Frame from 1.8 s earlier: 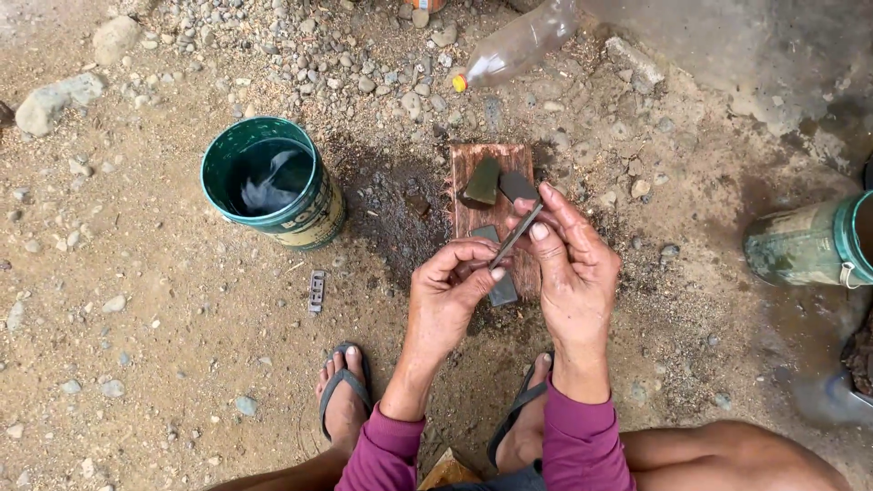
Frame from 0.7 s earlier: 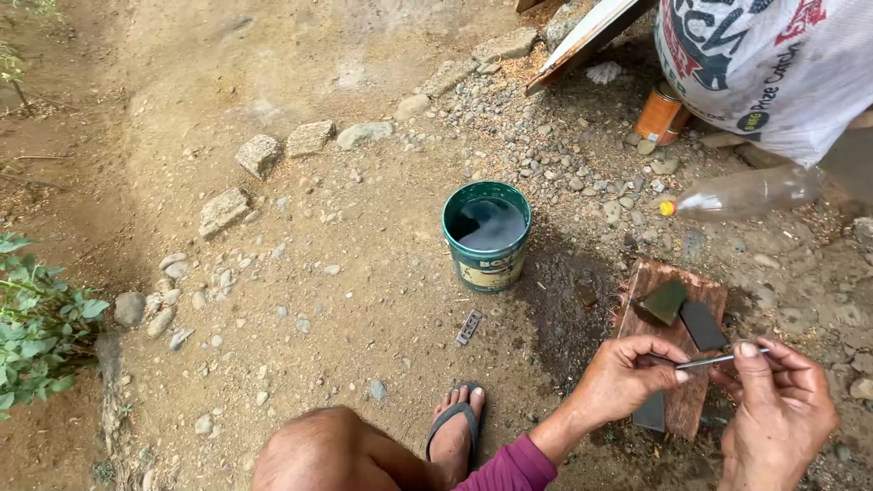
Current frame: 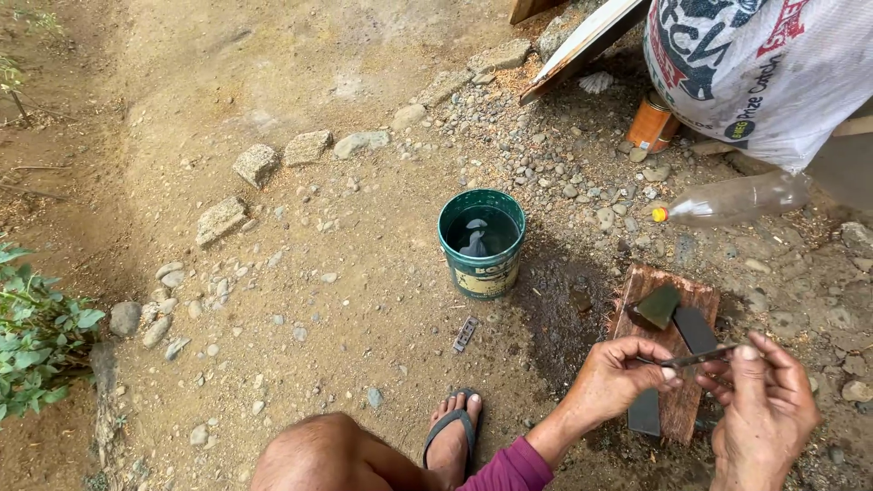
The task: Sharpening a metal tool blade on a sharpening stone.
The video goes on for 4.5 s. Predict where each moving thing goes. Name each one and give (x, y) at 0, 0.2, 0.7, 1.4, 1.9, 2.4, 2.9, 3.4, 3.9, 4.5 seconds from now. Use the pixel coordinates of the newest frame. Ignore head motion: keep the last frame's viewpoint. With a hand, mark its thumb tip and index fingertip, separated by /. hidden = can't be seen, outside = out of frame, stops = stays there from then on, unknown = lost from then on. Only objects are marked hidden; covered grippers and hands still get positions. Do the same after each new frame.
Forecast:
small slotted metal blade: (704, 356) (697, 361) (693, 367) (666, 353) (706, 366) (722, 377) (651, 355) (632, 375) (629, 368) (634, 359)
left hand: (667, 371)/(670, 361) (661, 363)/(669, 356) (658, 362)/(665, 354) (645, 344)/(644, 344) (663, 378)/(666, 367) (685, 405)/(694, 389) (621, 365)/(627, 363) (591, 412)/(594, 411) (617, 416)/(618, 424) (622, 423)/(624, 431)
right hand: (751, 352)/(747, 348) (730, 352)/(735, 344) (743, 346)/(733, 349) (664, 363)/(659, 359) (707, 375)/(696, 365) (723, 380)/(707, 357) (645, 365)/(642, 358) (618, 385)/(631, 380) (618, 373)/(656, 361) (623, 362)/(655, 355)

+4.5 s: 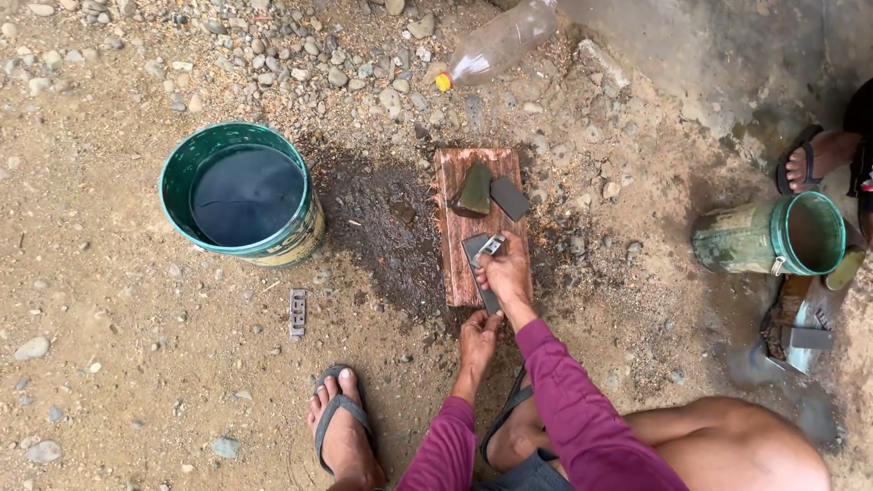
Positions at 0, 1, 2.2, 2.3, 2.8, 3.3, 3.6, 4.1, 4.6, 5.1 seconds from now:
small slotted metal blade: (488, 250) (486, 274) (503, 242) (497, 269) (505, 283) (506, 242) (512, 246) (504, 280) (503, 265) (501, 255)
right hand: (481, 259)/(503, 235) (479, 276)/(496, 251) (492, 252)/(514, 233) (491, 276)/(513, 249) (497, 280)/(520, 254) (496, 249)/(512, 230) (501, 254)/(518, 237) (496, 264)/(515, 247) (494, 263)/(510, 249) (491, 270)/(507, 249)

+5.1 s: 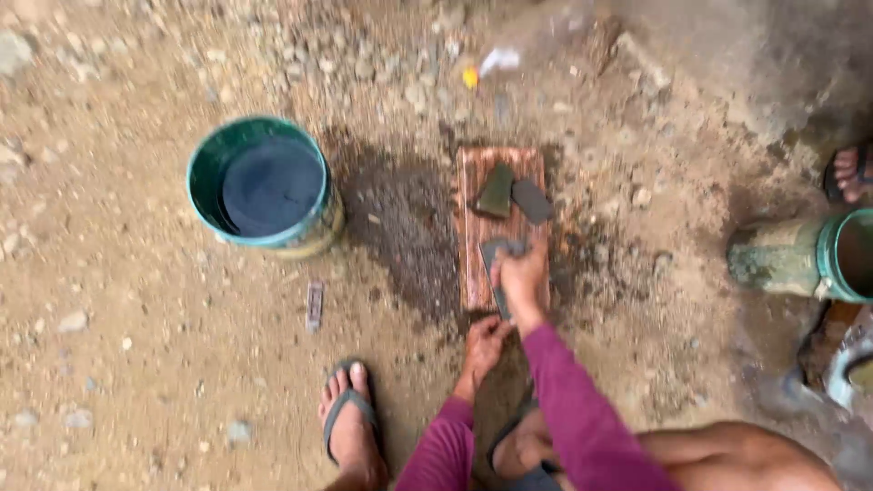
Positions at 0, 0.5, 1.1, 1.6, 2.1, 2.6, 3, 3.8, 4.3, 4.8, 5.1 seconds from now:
small slotted metal blade: (510, 251) (505, 271) (500, 260) (506, 249) (500, 271) (508, 240) (510, 273) (507, 282) (515, 258) (505, 290) (499, 308)
right hand: (498, 266)/(517, 246) (496, 263)/(516, 244) (503, 259)/(514, 245) (502, 258)/(513, 245) (504, 259)/(512, 249) (505, 252)/(512, 240) (507, 257)/(512, 247) (507, 273)/(518, 267) (509, 272)/(519, 263) (507, 279)/(516, 275) (505, 290)/(515, 285)

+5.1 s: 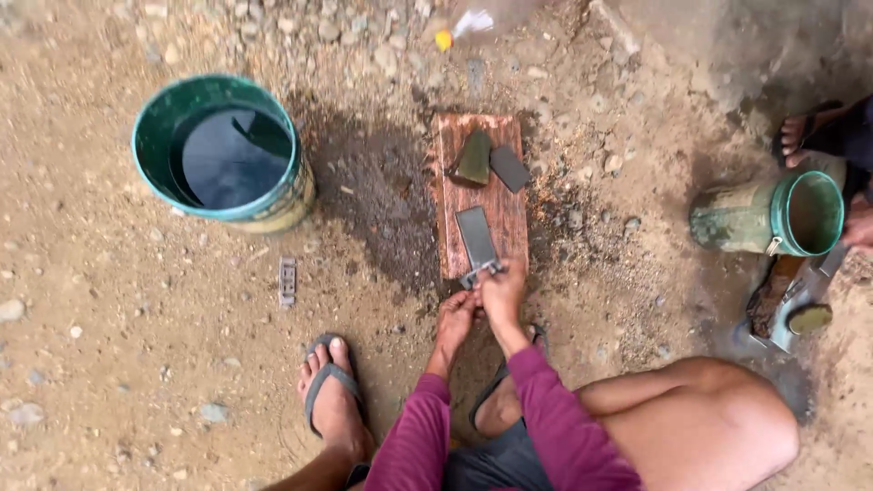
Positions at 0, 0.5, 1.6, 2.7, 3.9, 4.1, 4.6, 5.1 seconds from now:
small slotted metal blade: (480, 273) (492, 216) (476, 228) (473, 248) (462, 237) (473, 220) (475, 259) (493, 202)
right hand: (486, 254)/(496, 249) (489, 223)/(499, 208) (476, 229)/(492, 215) (480, 232)/(484, 221) (464, 239)/(473, 227) (473, 231)/(481, 218) (479, 241)/(491, 231) (491, 211)/(498, 199)

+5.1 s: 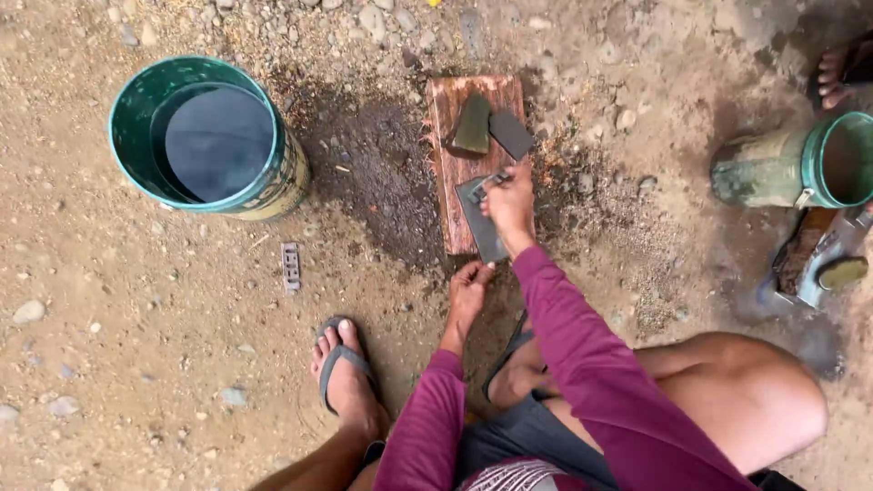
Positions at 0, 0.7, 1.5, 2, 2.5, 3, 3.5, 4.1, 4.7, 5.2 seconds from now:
small slotted metal blade: (490, 184) (492, 218) (491, 215) (504, 197) (495, 230) (497, 185) (493, 224) (492, 242) (493, 204) (494, 216)
right hand: (488, 193)/(494, 181) (490, 226)/(514, 194) (500, 211)/(512, 190) (485, 213)/(506, 197) (485, 227)/(510, 201) (485, 206)/(510, 181) (486, 225)/(512, 196) (490, 216)/(507, 197) (480, 218)/(499, 199) (483, 214)/(510, 194)

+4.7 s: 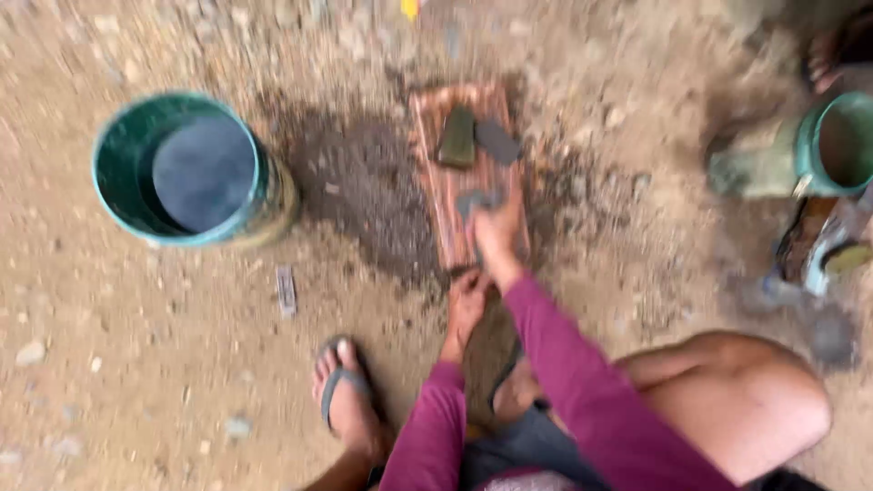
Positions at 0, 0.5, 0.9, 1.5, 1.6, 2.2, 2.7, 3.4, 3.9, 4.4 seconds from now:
small slotted metal blade: (486, 203) (488, 215) (483, 200) (495, 223) (501, 186) (493, 197) (490, 215) (483, 248) (492, 188) (522, 205)
left hand: (486, 280)/(487, 275) (484, 273)/(487, 275) (487, 276)/(492, 275) (485, 275)/(487, 278) (490, 269)/(491, 274) (488, 266)/(490, 270) (488, 269)/(490, 271) (481, 283)/(481, 277) (485, 277)/(483, 279) (490, 256)/(488, 243)
right hand: (474, 218)/(492, 198) (477, 214)/(504, 191) (472, 215)/(500, 188) (482, 220)/(511, 195) (483, 205)/(516, 181) (481, 198)/(510, 167) (480, 219)/(505, 187) (475, 231)/(503, 190) (476, 208)/(487, 194) (521, 222)/(548, 166)

